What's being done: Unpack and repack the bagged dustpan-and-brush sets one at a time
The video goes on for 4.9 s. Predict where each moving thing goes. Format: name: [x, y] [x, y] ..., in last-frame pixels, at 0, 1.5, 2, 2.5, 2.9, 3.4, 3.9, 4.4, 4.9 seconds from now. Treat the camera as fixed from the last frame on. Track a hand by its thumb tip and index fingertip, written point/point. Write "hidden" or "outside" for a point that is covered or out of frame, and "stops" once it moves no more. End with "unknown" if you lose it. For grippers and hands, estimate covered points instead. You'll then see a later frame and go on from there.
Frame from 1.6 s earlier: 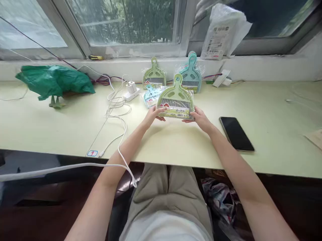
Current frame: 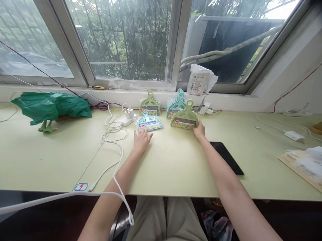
bagged green dustpan-and-brush set: [185, 117] hidden [181, 109] stops
light blue dustpan: [149, 123] [152, 125] [161, 134] [170, 145] [166, 133] [165, 128] [172, 132] [169, 137] [168, 142]
light blue hand brush: [149, 121] [151, 123] [162, 133] [170, 143] [163, 131] [163, 126] [169, 131] [166, 136] [165, 141]
colorful paper label card: [150, 127] [152, 130] [159, 140] [168, 154] [164, 141] [169, 133] [175, 138] [174, 139] [174, 142]
clear plastic bag: [149, 123] [152, 125] [161, 135] [170, 145] [165, 133] [166, 129] [171, 134] [166, 137] [163, 142]
left hand: [152, 134]/[149, 131] [142, 133]/[140, 131] [146, 135]/[143, 130] [162, 140]/[161, 142] [157, 134]/[156, 133] [158, 135]/[153, 129] [159, 134]/[161, 130] [151, 133]/[152, 133] [148, 126]/[149, 128]

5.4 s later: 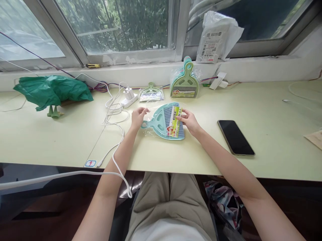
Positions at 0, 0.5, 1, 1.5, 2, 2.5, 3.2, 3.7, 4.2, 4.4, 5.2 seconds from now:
light blue dustpan: [168, 121] [178, 112] [178, 111] [167, 115] [166, 117] [168, 122] [174, 133] [174, 130] [169, 128] [169, 127] [165, 128]
light blue hand brush: [166, 121] [175, 110] [176, 109] [166, 113] [164, 116] [167, 120] [171, 129] [172, 127] [189, 119] [195, 111] [190, 125]
colorful paper label card: [175, 122] [183, 114] [184, 114] [181, 111] [217, 113] stops
clear plastic bag: [159, 123] [128, 106] [132, 108] [131, 114] stops
left hand: [148, 108]/[149, 111] [121, 110]/[122, 108] [140, 107]/[137, 101] [158, 115]/[160, 114] [155, 114]/[157, 114] [159, 116]/[161, 118] [166, 118]/[168, 124] [167, 117]/[169, 121] [162, 116]/[164, 120] [159, 115]/[159, 122] [151, 114]/[155, 119]
right hand: [175, 117]/[177, 111] [186, 110]/[190, 107] [187, 111]/[190, 109] [183, 110]/[180, 113] [222, 111]/[211, 109] [215, 111]/[208, 108] [170, 122]/[173, 122] [173, 119]/[174, 121] [192, 111]/[187, 116] [199, 103]/[195, 110] [189, 116]/[191, 117]

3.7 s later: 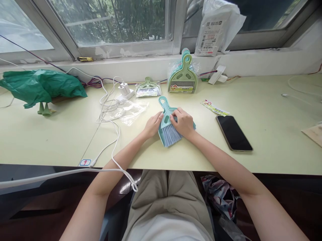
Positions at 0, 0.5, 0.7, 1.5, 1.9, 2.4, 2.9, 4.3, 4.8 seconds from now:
light blue dustpan: [172, 127] [166, 125] [166, 123] [163, 125] [163, 125] [163, 125] [163, 125] [164, 124] [170, 124]
light blue hand brush: [170, 124] [186, 115] [193, 107] [188, 121] [191, 119] [191, 119] [191, 119] [191, 118] [184, 121]
left hand: [164, 113]/[167, 118] [159, 112]/[161, 117] [156, 112]/[156, 118] [148, 111]/[151, 115] [142, 107]/[144, 115] [140, 107]/[143, 114] [141, 107]/[144, 115] [151, 115]/[149, 120] [160, 119]/[159, 126]
right hand: [170, 115]/[172, 118] [190, 106]/[185, 112] [197, 98]/[192, 106] [187, 112]/[188, 113] [206, 100]/[204, 104] [222, 103]/[223, 106] [218, 103]/[219, 105] [188, 112]/[191, 111] [180, 115]/[182, 114]

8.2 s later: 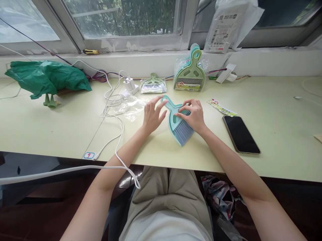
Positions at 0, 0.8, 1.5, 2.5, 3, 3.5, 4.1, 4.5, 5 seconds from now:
light blue dustpan: [181, 123] [176, 116] [166, 108] [167, 110] [168, 110] [168, 110] [167, 110] [166, 109] [169, 107]
light blue hand brush: [180, 123] [175, 115] [165, 106] [166, 109] [165, 107] [165, 106] [165, 107] [164, 105] [166, 104]
colorful paper label card: [222, 108] [224, 110] [193, 108] [179, 105] [171, 111] [172, 112] [171, 111] [169, 114] [174, 111]
left hand: [164, 111]/[167, 102] [169, 116]/[168, 107] [160, 110]/[158, 102] [164, 111]/[164, 105] [164, 109]/[164, 105] [165, 110]/[164, 105] [163, 107]/[164, 106] [165, 114]/[163, 106] [167, 115]/[164, 103]
right hand: [176, 112]/[178, 113] [202, 106]/[210, 99] [190, 109]/[193, 103] [181, 107]/[180, 97] [169, 120]/[167, 106] [172, 117]/[170, 107] [173, 115]/[167, 110] [175, 114]/[168, 109] [180, 107]/[178, 104]

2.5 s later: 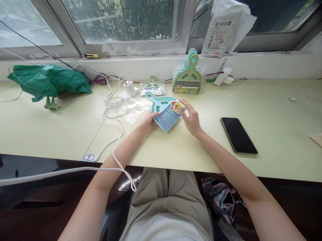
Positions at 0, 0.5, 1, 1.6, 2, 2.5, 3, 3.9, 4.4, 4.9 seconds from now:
colorful paper label card: [178, 107] [170, 113] [171, 114] [170, 113] [168, 116] [173, 112] [173, 113] stops
right hand: [180, 109]/[178, 99] [168, 121]/[166, 108] [171, 119]/[169, 108] [172, 117]/[166, 112] [174, 115]/[167, 110] [178, 109]/[177, 106] [177, 111]/[177, 109] [175, 113]/[173, 112] stops

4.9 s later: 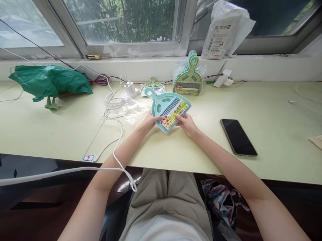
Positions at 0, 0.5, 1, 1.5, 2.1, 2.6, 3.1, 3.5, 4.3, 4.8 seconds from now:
clear plastic bag: [132, 110] [132, 110] [130, 109] [134, 111] [145, 107] [144, 106] [147, 97] [146, 96] [152, 91] [153, 91]
left hand: [166, 118]/[165, 110] [166, 115]/[165, 109] [145, 107]/[145, 104] [148, 114]/[153, 112] [151, 114]/[154, 109] [145, 111]/[146, 111] [139, 106]/[140, 105] [144, 107]/[145, 106] [149, 103]/[132, 94] [155, 105]/[156, 100]

